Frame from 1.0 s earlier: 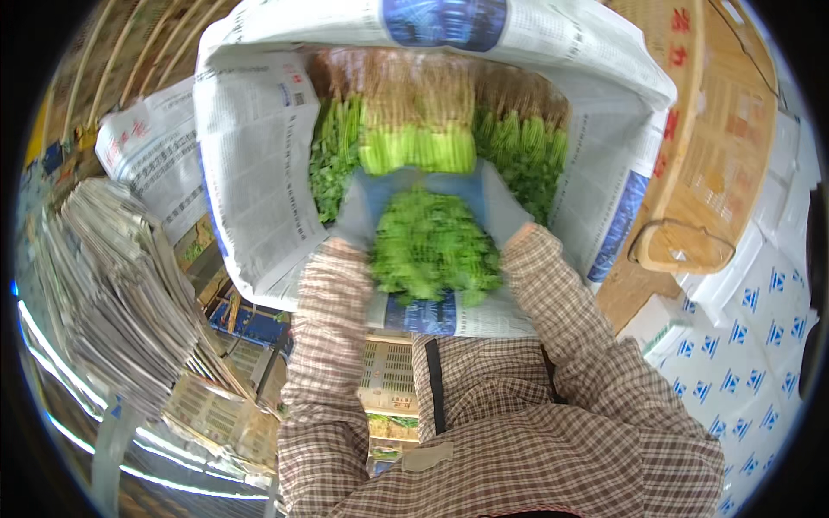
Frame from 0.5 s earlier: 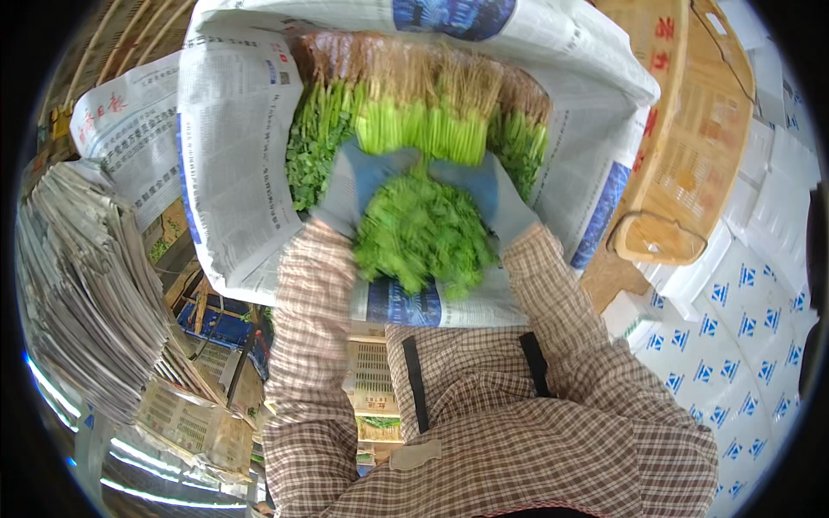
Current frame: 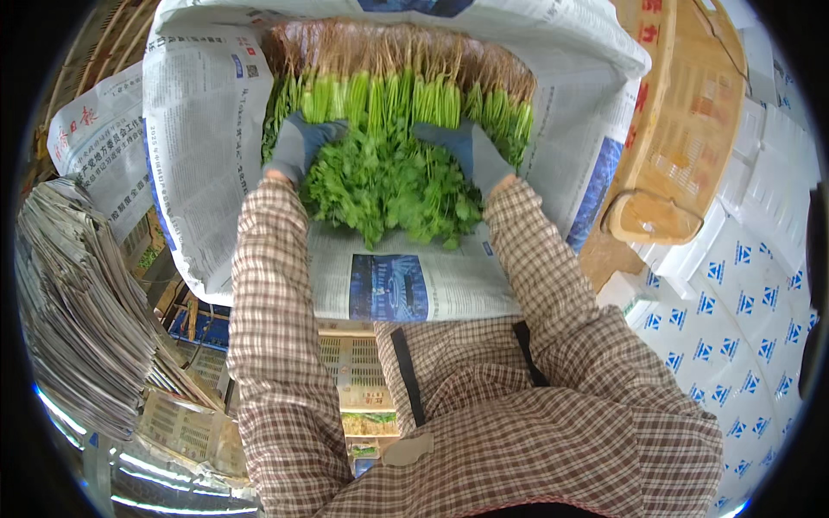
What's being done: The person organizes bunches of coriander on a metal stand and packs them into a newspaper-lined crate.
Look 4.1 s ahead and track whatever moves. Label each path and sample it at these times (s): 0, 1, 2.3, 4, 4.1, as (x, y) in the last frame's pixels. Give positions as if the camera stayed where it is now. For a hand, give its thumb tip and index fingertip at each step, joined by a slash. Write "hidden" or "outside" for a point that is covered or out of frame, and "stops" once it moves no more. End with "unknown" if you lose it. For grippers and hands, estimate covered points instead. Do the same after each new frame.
left hand: (311, 108)/(326, 124) (366, 140)/(327, 97) (347, 140)/(301, 113) (404, 128)/(401, 146) (405, 140)/(395, 152)
right hand: (415, 137)/(435, 121) (402, 177)/(422, 125) (383, 188)/(364, 153) (442, 190)/(452, 183) (439, 196)/(452, 188)

